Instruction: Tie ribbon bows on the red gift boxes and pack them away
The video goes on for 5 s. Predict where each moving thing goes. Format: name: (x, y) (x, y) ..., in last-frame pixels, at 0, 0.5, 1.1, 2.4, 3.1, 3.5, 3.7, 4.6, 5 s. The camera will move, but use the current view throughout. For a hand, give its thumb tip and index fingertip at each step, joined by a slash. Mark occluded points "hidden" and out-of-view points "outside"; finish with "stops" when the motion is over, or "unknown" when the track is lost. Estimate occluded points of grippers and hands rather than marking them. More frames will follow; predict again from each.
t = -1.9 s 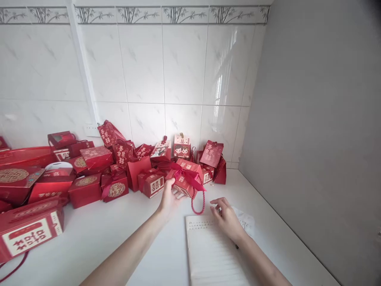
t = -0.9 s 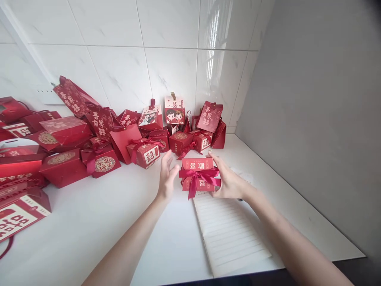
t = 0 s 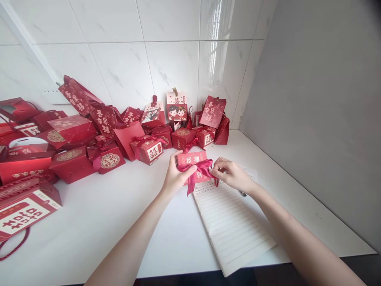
left hand: (196, 165)/(183, 152) (196, 167)/(184, 152) (196, 166)/(184, 155) (196, 166)/(183, 156) (196, 165)/(184, 156) (196, 166)/(184, 155) (198, 168)/(185, 155) (187, 162)/(183, 169) (190, 165)/(186, 170)
right hand: (208, 171)/(216, 179) (211, 186)/(220, 191) (214, 190)/(222, 194) (183, 195)/(186, 207) (209, 183)/(224, 187) (213, 190)/(223, 193) (207, 175)/(214, 176) (209, 162)/(215, 169) (211, 159)/(217, 168)

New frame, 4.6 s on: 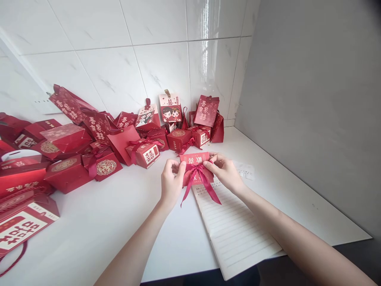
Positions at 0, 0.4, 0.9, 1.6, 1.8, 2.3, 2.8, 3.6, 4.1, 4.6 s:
right hand: (204, 161)/(211, 168) (205, 158)/(213, 166) (206, 157)/(213, 166) (207, 158)/(214, 167) (208, 158)/(213, 166) (210, 157)/(215, 164) (205, 161)/(210, 168) (198, 186)/(204, 194) (178, 196)/(188, 207) (183, 199)/(188, 210)

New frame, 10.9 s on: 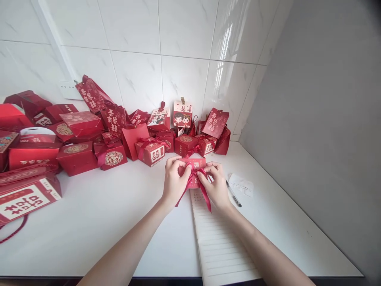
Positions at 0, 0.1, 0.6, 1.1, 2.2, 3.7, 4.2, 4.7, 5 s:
red gift box with magenta ribbon bow: (194, 172) (194, 172) (193, 171) (193, 171) (195, 171) (196, 174) (195, 175) (197, 171) (199, 167)
left hand: (187, 165)/(186, 169) (186, 165)/(185, 169) (185, 166)/(185, 169) (186, 166)/(184, 171) (185, 167)/(184, 171) (177, 164)/(177, 167) (186, 165)/(182, 169) (191, 171)/(189, 174) (200, 183)/(204, 188)
right hand: (200, 172)/(201, 176) (200, 170)/(201, 175) (206, 167)/(207, 174) (204, 168)/(205, 175) (207, 166)/(208, 175) (199, 190)/(213, 153) (196, 195)/(211, 154) (197, 186)/(213, 153) (196, 185)/(220, 154)

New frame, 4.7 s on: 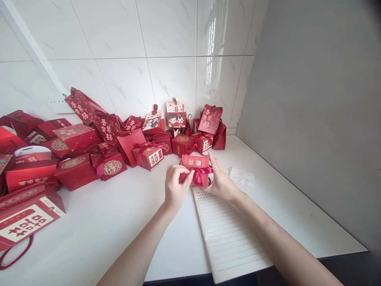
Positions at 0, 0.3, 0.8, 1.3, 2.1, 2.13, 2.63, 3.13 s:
red gift box with magenta ribbon bow: (196, 170) (197, 166) (198, 171) (197, 172) (209, 159) (210, 160) (208, 164) (194, 184)
left hand: (190, 171)/(189, 174) (200, 182)/(203, 186) (201, 193)/(208, 197) (201, 193)/(208, 198) (187, 169)/(192, 158) (188, 170)/(193, 158) (180, 170)/(189, 164) (184, 210)/(173, 161)
right hand: (199, 184)/(210, 150) (196, 184)/(216, 150) (196, 190)/(225, 153) (195, 194)/(223, 153) (215, 158)/(206, 159) (216, 158)/(205, 159) (219, 155)/(203, 161) (198, 205)/(217, 162)

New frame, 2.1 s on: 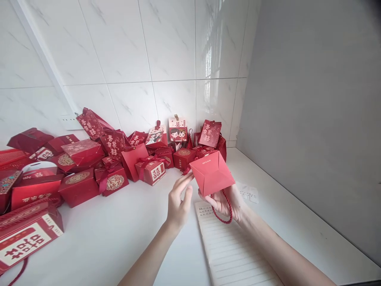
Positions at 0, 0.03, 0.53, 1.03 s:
red gift box with magenta ribbon bow: (211, 173) (211, 174) (210, 178) (197, 199)
left hand: (189, 184)/(194, 172) (190, 185)/(195, 173) (183, 185)/(191, 179) (187, 227)/(176, 176)
right hand: (217, 172)/(208, 173) (217, 172)/(207, 173) (221, 169)/(205, 175) (201, 222)/(218, 177)

